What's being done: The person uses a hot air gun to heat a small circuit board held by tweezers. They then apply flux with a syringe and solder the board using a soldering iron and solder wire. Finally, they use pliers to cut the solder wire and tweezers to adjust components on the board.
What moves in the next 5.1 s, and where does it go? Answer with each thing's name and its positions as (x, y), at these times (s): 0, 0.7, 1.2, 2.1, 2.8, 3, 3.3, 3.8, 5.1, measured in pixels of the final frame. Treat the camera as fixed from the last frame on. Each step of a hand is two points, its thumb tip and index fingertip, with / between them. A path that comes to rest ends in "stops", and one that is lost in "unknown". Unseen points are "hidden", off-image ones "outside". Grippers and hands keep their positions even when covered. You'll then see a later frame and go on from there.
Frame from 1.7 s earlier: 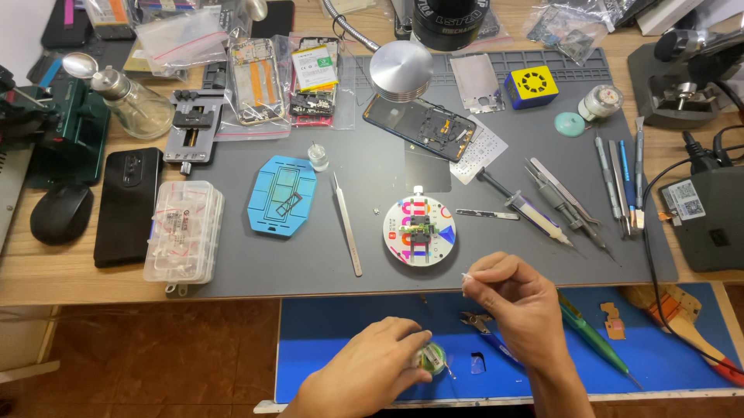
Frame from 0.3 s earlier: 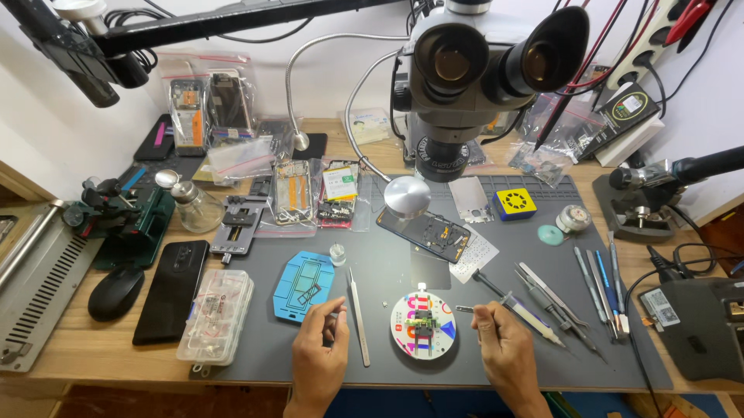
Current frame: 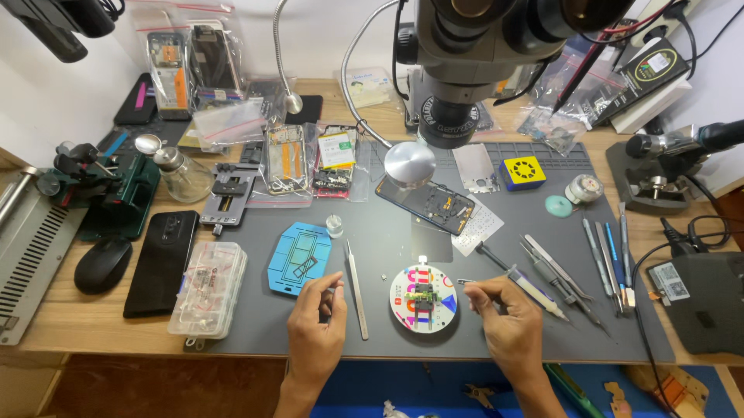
long silver tweezers: (357, 290) (357, 290) (357, 290) (357, 290) (344, 264) (354, 306) (481, 287) (498, 311) (500, 303)
left hand: (338, 293)/(340, 275) (338, 293)/(340, 275) (336, 293)/(338, 277) (389, 328)/(393, 313) (286, 321)/(288, 305) (285, 321)/(282, 305) (352, 314)/(358, 310) (406, 309)/(418, 308) (411, 295)/(412, 277)
right hand: (471, 290)/(468, 292) (489, 286)/(484, 318) (479, 287)/(473, 314) (456, 311)/(457, 335) (342, 281)/(345, 278) (353, 291)/(344, 284) (467, 296)/(452, 259) (478, 313)/(483, 307) (483, 297)/(490, 299)

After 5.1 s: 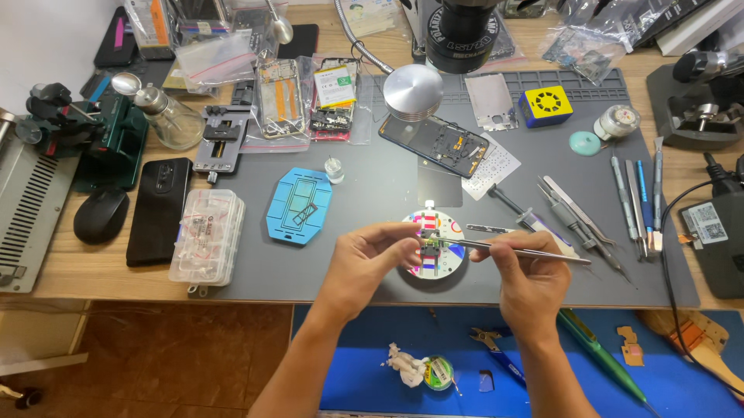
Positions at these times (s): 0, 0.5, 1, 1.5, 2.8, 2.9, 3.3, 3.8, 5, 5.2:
long silver tweezers: (511, 250) (507, 266) (502, 271) (496, 275) (513, 248) (513, 248) (509, 251) (498, 252) (498, 249) (492, 250)
small clear bottle: (334, 171) (334, 171) (334, 171) (334, 171) (395, 243) (398, 243) hidden hidden hidden (400, 244)
left hand: (414, 242)/(417, 224) (419, 253)/(424, 246) (415, 268)/(418, 268) (414, 267)/(414, 274) (397, 245)/(410, 227) (397, 247)/(411, 230) (398, 248)/(416, 234) (392, 245)/(413, 232) (393, 248)/(414, 235) (392, 242)/(410, 226)
right hand: (493, 244)/(501, 246) (476, 264)/(487, 258) (473, 272)/(483, 267) (473, 280)/(480, 272) (495, 242)/(503, 244) (495, 242)/(502, 244) (483, 246)/(492, 247) (480, 248)/(487, 249) (478, 244)/(484, 246) (471, 247)/(480, 249)

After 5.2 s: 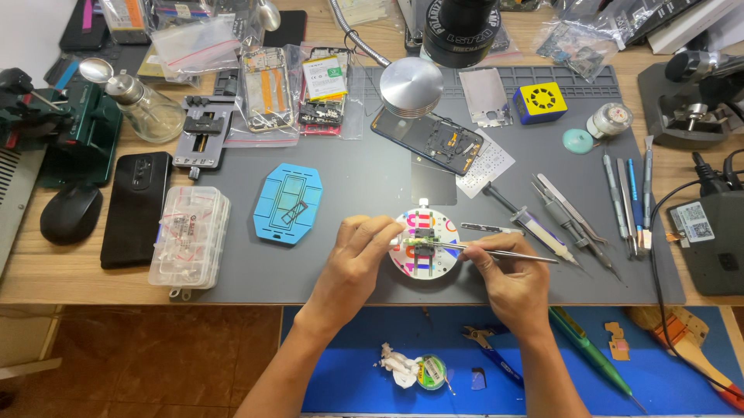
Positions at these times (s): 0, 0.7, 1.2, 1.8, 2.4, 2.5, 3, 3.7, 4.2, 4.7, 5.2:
long silver tweezers: (491, 252) (490, 251) (502, 244) (497, 250) (495, 249) (496, 251) (498, 251) (508, 251) (499, 249) (495, 249) (521, 244)
small clear bottle: (393, 243) (390, 241) (389, 239) (388, 237) (390, 242) (390, 242) (393, 242) (394, 243) (395, 244) (375, 230) (353, 224)
left hand: (385, 241)/(405, 226) (384, 243)/(403, 225) (390, 247)/(409, 233) (383, 241)/(400, 221) (385, 244)/(403, 224) (386, 244)/(404, 225) (387, 245)/(406, 228) (390, 249)/(415, 236) (386, 246)/(408, 230) (380, 239)/(380, 210) (365, 227)/(356, 205)
right hand: (467, 247)/(476, 248) (463, 245)/(472, 248) (483, 235)/(487, 240) (476, 242)/(482, 246) (477, 241)/(483, 245) (477, 241)/(482, 246) (473, 244)/(481, 246) (485, 243)/(488, 247) (479, 244)/(483, 247) (471, 243)/(476, 246) (494, 236)/(496, 241)

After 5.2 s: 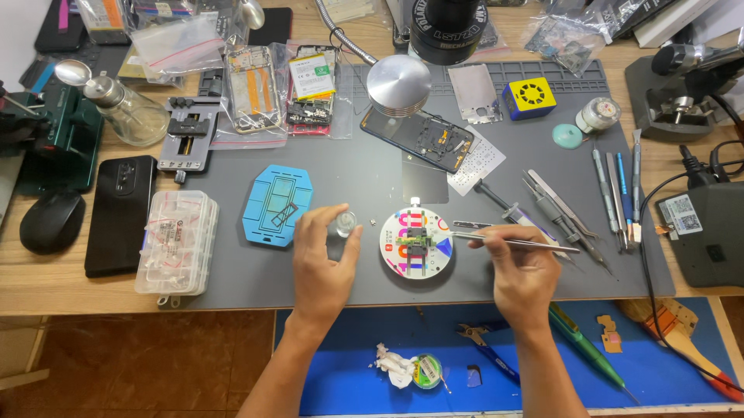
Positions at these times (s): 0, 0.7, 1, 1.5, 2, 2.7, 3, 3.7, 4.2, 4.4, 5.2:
long silver tweezers: (511, 242) (463, 238) (458, 233) (459, 239) (461, 241) (469, 247) (476, 249) (469, 246) (480, 240) (467, 234) (476, 224)
left hand: (355, 228)/(345, 206) (397, 247)/(400, 236) (397, 245)/(400, 236) (397, 243)/(400, 237) (395, 241)/(399, 235) (410, 283)/(401, 215) (409, 283)/(398, 225) (415, 281)/(392, 235) (402, 286)/(382, 270) (388, 275)/(374, 266) (411, 298)/(385, 231)
right hand: (484, 234)/(487, 238) (437, 248)/(438, 235) (438, 244)/(437, 241) (436, 244)/(436, 243) (436, 245)/(436, 243) (428, 279)/(447, 245) (432, 281)/(452, 250) (437, 276)/(447, 250) (433, 282)/(456, 242) (404, 292)/(447, 235) (459, 261)/(467, 229)

